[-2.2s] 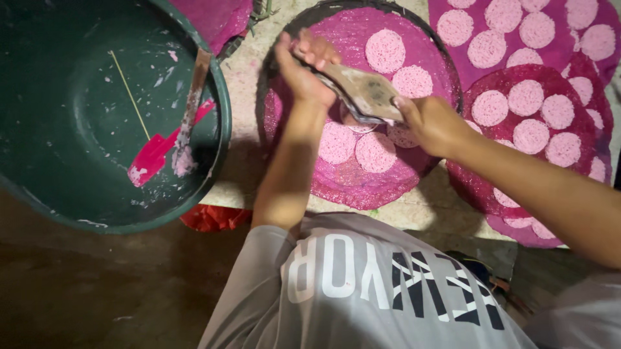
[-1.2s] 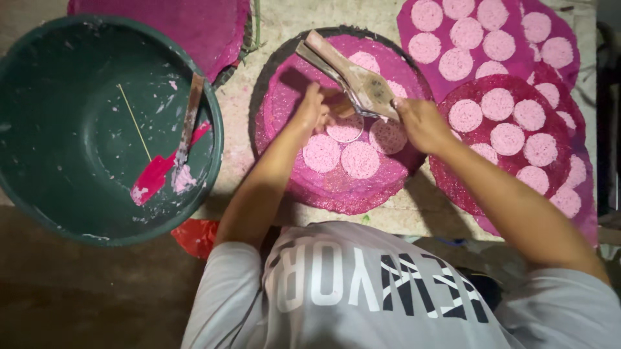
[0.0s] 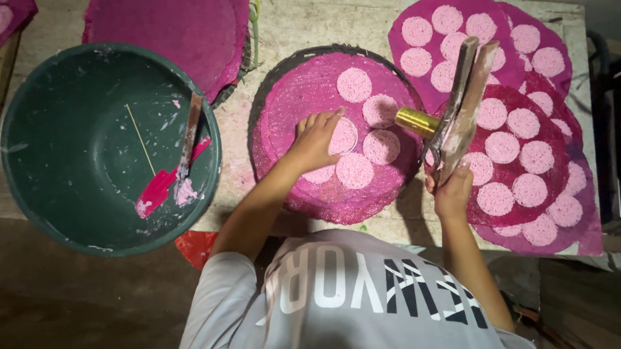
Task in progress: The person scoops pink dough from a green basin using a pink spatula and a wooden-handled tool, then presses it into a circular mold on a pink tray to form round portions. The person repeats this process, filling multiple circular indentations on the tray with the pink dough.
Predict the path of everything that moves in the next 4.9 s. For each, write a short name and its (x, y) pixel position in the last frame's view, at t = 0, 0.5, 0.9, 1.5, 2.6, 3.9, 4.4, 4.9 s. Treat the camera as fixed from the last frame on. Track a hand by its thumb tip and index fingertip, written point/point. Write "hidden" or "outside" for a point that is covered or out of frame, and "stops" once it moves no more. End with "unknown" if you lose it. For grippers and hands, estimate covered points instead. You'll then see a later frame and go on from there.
wooden dough press with brass nozzle: (454, 131) (454, 133) (454, 134) (451, 137) (305, 315) (169, 223) (165, 221) (88, 247)
white ring mold: (340, 136) (339, 137) (339, 134) (337, 135) (299, 120) stops
left hand: (338, 159)/(340, 108) (342, 157)/(345, 117) (341, 149)/(350, 124) (338, 156)/(336, 108) (285, 315)/(305, 294) (183, 259)/(182, 248) (174, 253)/(176, 246) (128, 258)/(115, 253)
right hand: (469, 164)/(434, 163) (469, 166)/(433, 163) (468, 165)/(434, 163) (465, 166)/(431, 166) (351, 323)/(358, 289) (177, 249)/(158, 265) (182, 167)/(183, 170) (269, 134)/(250, 128)

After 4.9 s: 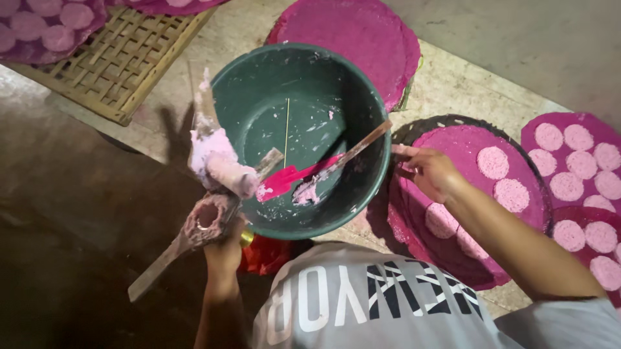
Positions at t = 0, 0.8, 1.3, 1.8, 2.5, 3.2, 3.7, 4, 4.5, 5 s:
wooden dough press with brass nozzle: (215, 194) (203, 208) (280, 192) (245, 146) (249, 140) (277, 165) (287, 118) (324, 126) (415, 152) (499, 216)
wooden-handled knife: (346, 157) (333, 170) (371, 187) (304, 174) (320, 171) (359, 169) (400, 186) (386, 203) (464, 230) outside
left hand: (240, 220)/(232, 210) (225, 204)/(206, 192) (301, 202)/(306, 185) (256, 146)/(220, 121) (253, 135)/(211, 102) (280, 160)/(272, 130) (308, 136)/(302, 114) (336, 131)/(331, 108) (415, 162)/(418, 140) (474, 246)/(482, 223)
right hand: (409, 166)/(392, 153) (360, 167)/(349, 163) (352, 203)/(326, 183) (325, 195)/(303, 165) (338, 188)/(322, 163) (378, 190)/(358, 169) (439, 225)/(435, 186) (412, 234)/(409, 201) (487, 266)/(486, 236) outside

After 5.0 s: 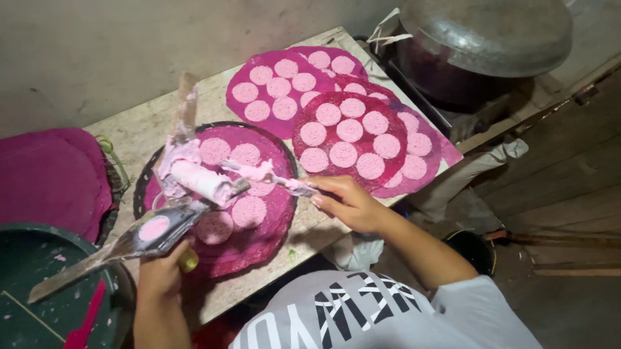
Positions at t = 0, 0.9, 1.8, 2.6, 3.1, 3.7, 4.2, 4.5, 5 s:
wooden dough press with brass nozzle: (175, 208) (217, 230) (27, 338) outside outside outside (223, 214) (279, 155) (250, 152)
wooden-handled knife: (296, 186) (302, 159) (190, 254) (87, 323) (90, 330) stops
round black tray with pink mesh liner: (216, 197) (216, 197) (216, 197) (216, 197) (216, 197) (216, 197) (216, 197) (209, 187) (184, 178)
left hand: (187, 242)/(175, 223) (232, 266)/(229, 248) (20, 338)/outside outside outside outside (158, 249)/(146, 221) (132, 232)/(116, 228) (173, 234)/(123, 228)
right hand: (312, 199)/(297, 181) (320, 176)/(299, 164) (147, 306)/(137, 291) outside/(27, 346) outside outside (249, 262)/(238, 249) (292, 206)/(295, 204) (262, 197)/(255, 181)

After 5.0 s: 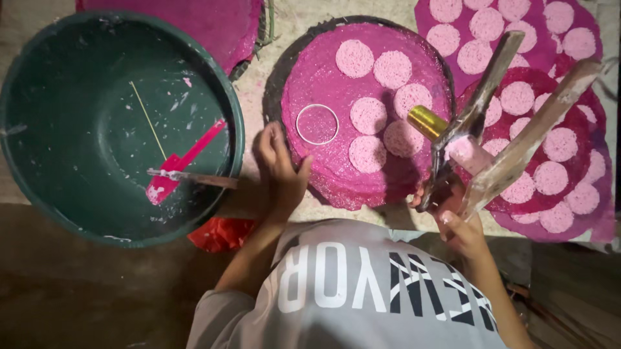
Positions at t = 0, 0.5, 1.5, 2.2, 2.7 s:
wooden dough press with brass nozzle: (468, 150) (469, 142) (401, 121) (368, 103) (353, 101)
white ring mold: (317, 124) (335, 129) (346, 126) stops
round black tray with pink mesh liner: (361, 112) (368, 97) stops
left hand: (308, 157)/(274, 124) (335, 153)/(314, 104) (312, 74)/(338, 40) (282, 75)/(296, 68) (268, 57)/(287, 56)
right hand: (447, 215)/(436, 177) (451, 206)/(440, 179) (442, 116)/(424, 158) (400, 102)/(419, 146) (386, 112)/(395, 141)

